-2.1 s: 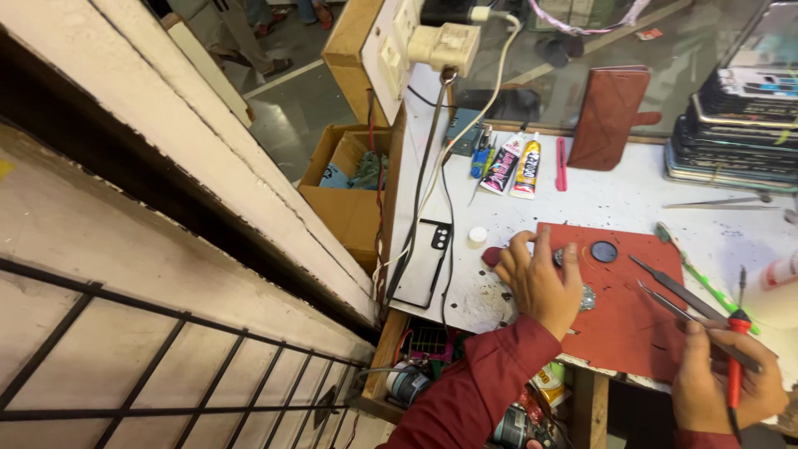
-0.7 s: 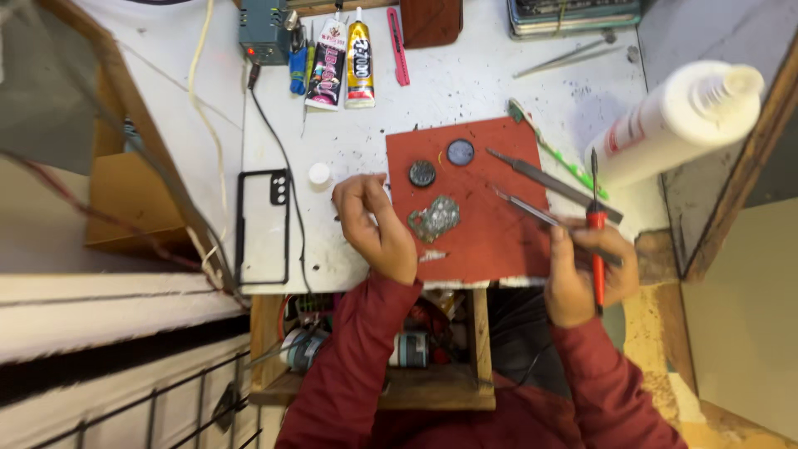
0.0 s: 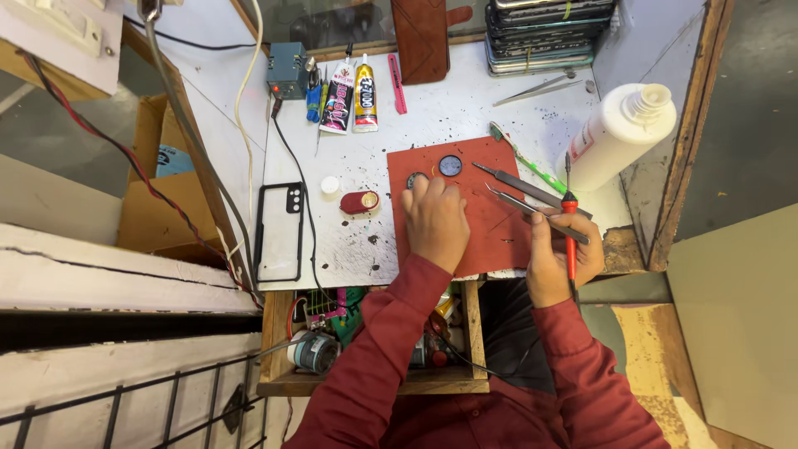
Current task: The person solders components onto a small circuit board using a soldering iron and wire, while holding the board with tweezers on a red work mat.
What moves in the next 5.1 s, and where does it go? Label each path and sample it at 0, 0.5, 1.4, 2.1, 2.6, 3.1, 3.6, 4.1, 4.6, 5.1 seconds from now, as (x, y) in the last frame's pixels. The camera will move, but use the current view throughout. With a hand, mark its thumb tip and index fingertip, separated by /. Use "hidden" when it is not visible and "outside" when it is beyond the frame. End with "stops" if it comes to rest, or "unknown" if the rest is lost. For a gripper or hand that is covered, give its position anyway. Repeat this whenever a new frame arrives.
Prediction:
red-handled soldering iron: (570, 224) (566, 227) (539, 234) (590, 277) (614, 293) (604, 290) (589, 279) (614, 297) (592, 284) (590, 273)
curved-tip metal tweezers: (539, 216) (534, 222) (511, 248) (539, 293) (553, 310) (547, 307) (537, 296) (551, 313) (539, 295) (537, 273)
small green circuit board: (415, 205) (415, 205) (394, 160) (397, 153) (404, 148) (406, 150) (404, 147) (405, 151) (408, 155) (412, 162)
left hand: (464, 201)/(457, 203) (472, 325)/(478, 310) (423, 232)/(409, 170) (418, 217)/(414, 173) (419, 215)/(415, 173) (420, 217)/(416, 176) (420, 215)/(415, 172) (426, 226)/(411, 169) (427, 229)/(415, 173) (425, 231)/(420, 185)
right hand: (536, 217)/(554, 218) (536, 223)/(556, 223) (514, 244)/(540, 245) (566, 281)/(556, 274) (594, 302)/(563, 303) (590, 302)/(558, 297) (577, 293)/(550, 286) (589, 304)/(561, 308) (556, 302)/(548, 292) (556, 272)/(567, 274)

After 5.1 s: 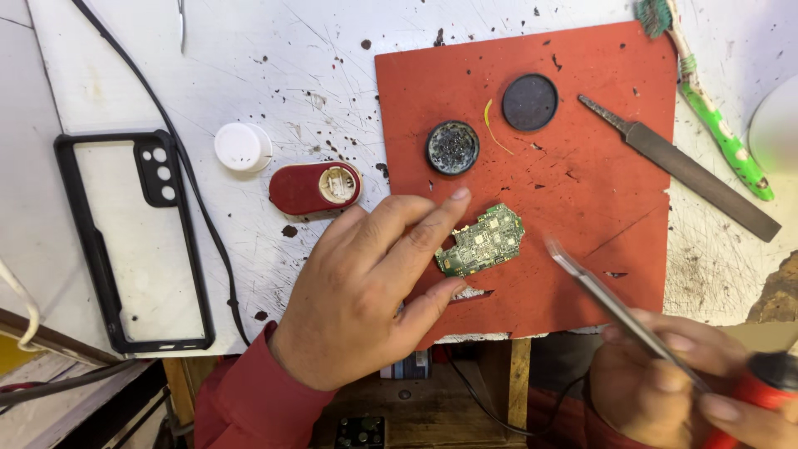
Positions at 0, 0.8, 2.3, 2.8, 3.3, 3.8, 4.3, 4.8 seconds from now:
red-handled soldering iron: (761, 393) (736, 400) (726, 392) (724, 391) (725, 386) (721, 388) (732, 389) (728, 381)
curved-tip metal tweezers: (636, 329) (600, 359) (597, 360) (600, 356) (601, 353) (599, 352) (610, 353) (608, 348)
left hand: (459, 291)/(462, 190) (453, 282)/(462, 216) (456, 275)/(465, 206) (459, 283)/(462, 208) (461, 285)/(463, 207) (458, 289)/(460, 209) (463, 293)/(448, 207) (462, 300)/(440, 217)
right hand: (687, 366)/(691, 347) (651, 383)/(626, 361) (644, 396)/(624, 357) (623, 377)/(624, 350) (624, 358)/(631, 343) (657, 387)/(637, 351) (678, 385)/(635, 355) (640, 365)/(643, 345)

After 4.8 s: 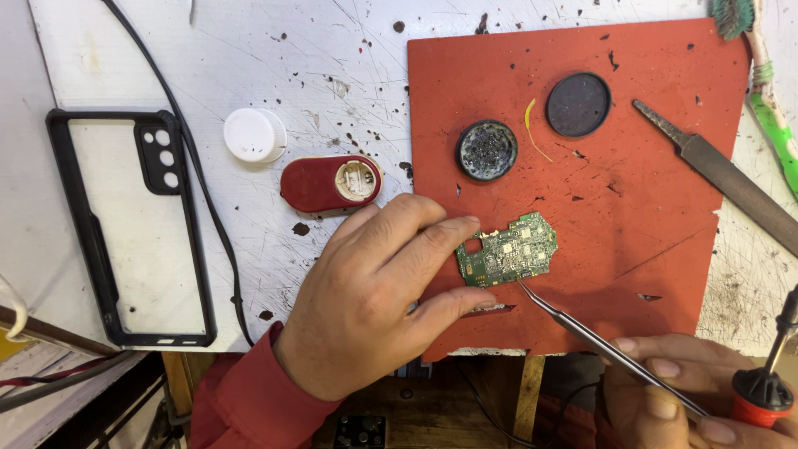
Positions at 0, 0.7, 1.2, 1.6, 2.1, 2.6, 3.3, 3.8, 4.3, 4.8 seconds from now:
red-handled soldering iron: (757, 410) (749, 414) (756, 421) (747, 420) (738, 423) (738, 424) (733, 418) (733, 419) (731, 416) (731, 411)
curved-tip metal tweezers: (627, 363) (621, 366) (612, 367) (602, 369) (599, 371) (601, 371) (599, 365) stops
small green circuit board: (507, 251) (512, 265) (518, 263) (518, 265) stops
left hand: (485, 312)/(468, 223) (480, 303)/(486, 230) (473, 291)/(496, 229) (475, 289)/(495, 227) (475, 288)/(494, 225) (474, 291)/(495, 226) (472, 289)/(495, 228) (472, 296)/(496, 229) stops
right hand: (661, 384)/(666, 364) (676, 397)/(655, 367) (637, 378)/(649, 364) (660, 414)/(643, 375) (660, 393)/(631, 366) (657, 387)/(624, 367) (656, 404)/(634, 363) (661, 394)/(627, 358) (648, 390)/(620, 350) (653, 386)/(642, 345)

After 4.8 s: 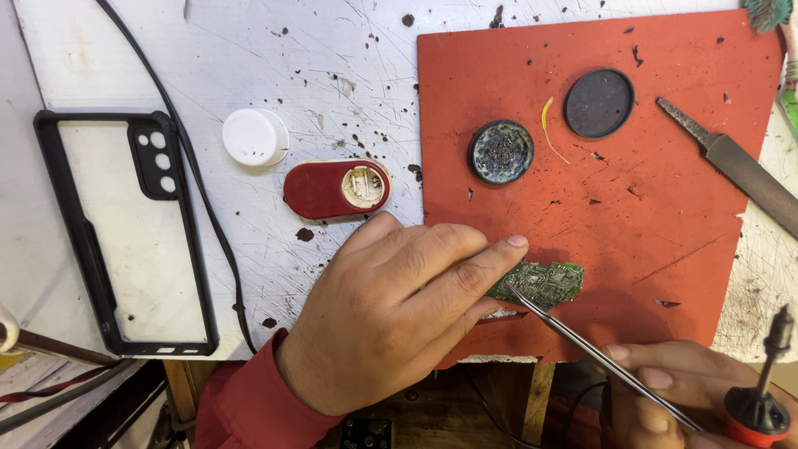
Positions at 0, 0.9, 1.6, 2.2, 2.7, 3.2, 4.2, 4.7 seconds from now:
red-handled soldering iron: (753, 425) outside outside (704, 354) (795, 401) outside outside outside
curved-tip metal tweezers: (615, 368) (745, 360) (448, 436) (366, 405) (352, 377) (445, 440) (771, 234) outside
small green circuit board: (536, 282) (546, 311) (590, 437) (563, 335) (571, 294) stops
flat metal file: (752, 178) (752, 178) (752, 178) (752, 178) (752, 178) (752, 178) outside (702, 310)
left hand: (488, 314)/(518, 244) (498, 313)/(529, 253) (476, 391)/(495, 428) (460, 390)/(414, 367) (454, 392)/(422, 350) outside/(565, 367) (743, 237)/(721, 235) outside/(601, 445)
right hand: (669, 396)/(659, 354) (771, 394)/outside outside (526, 341)/(656, 340) (569, 377)/(760, 406) outside outside outside

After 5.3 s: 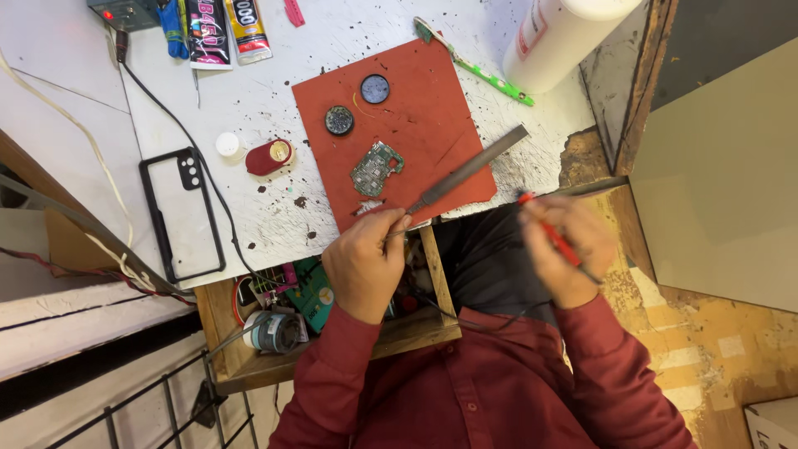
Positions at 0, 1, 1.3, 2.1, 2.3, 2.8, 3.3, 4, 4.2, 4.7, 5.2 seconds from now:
red-handled soldering iron: (542, 221) (689, 323) (595, 271) (520, 231) (537, 211) (535, 220) (544, 203) (503, 228) (494, 235) (545, 226) (545, 231)
curved-tip metal tweezers: (405, 229) (394, 225) (403, 228) (396, 229) (399, 230) (408, 227) (402, 225) (394, 222) (392, 221) (344, 278) (403, 268)
left hand: (405, 219)/(400, 215) (402, 219)/(399, 214) (402, 216)/(397, 211) (402, 213)/(397, 209) (404, 214)/(400, 210) (405, 219)/(400, 215) (398, 204)/(394, 197) (399, 204)/(394, 199) (396, 210)/(391, 206) (344, 240)/(353, 217) (392, 277)/(406, 266)
right hand: (525, 221)/(529, 213) (686, 320)/(692, 327) (591, 263)/(599, 257) (504, 230)/(505, 220) (512, 223)/(518, 218) (529, 216)/(529, 220) (521, 224)/(520, 211) (489, 240)/(490, 229) (491, 232)/(492, 220) (523, 220)/(529, 219) (531, 224)/(542, 231)

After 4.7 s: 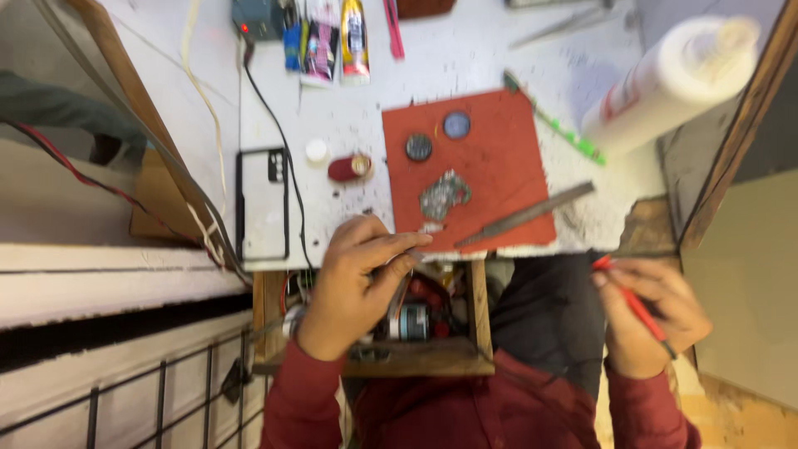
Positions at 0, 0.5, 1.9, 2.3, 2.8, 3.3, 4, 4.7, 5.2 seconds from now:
red-handled soldering iron: (618, 287) (617, 293) (580, 270) (583, 282) (591, 272) (582, 287) (576, 281) (596, 279) (603, 278)
curved-tip metal tweezers: (400, 293) (450, 290) (371, 170) (367, 219) (357, 231) (353, 221) stops
left hand: (409, 255)/(422, 235) (437, 298)/(453, 290) (346, 159)/(336, 170) (384, 212)/(374, 206) (400, 219)/(393, 205) (400, 217)/(394, 209) (391, 216)/(386, 209) (395, 216)/(389, 208) (398, 217)/(393, 211)
right hand: (594, 275)/(601, 275) (602, 281)/(614, 292) (572, 265)/(579, 255) (573, 263)/(583, 265) (594, 266)/(591, 269) (584, 268)/(593, 259) (570, 275)/(571, 273) (589, 262)/(598, 261) (602, 262)/(595, 272)

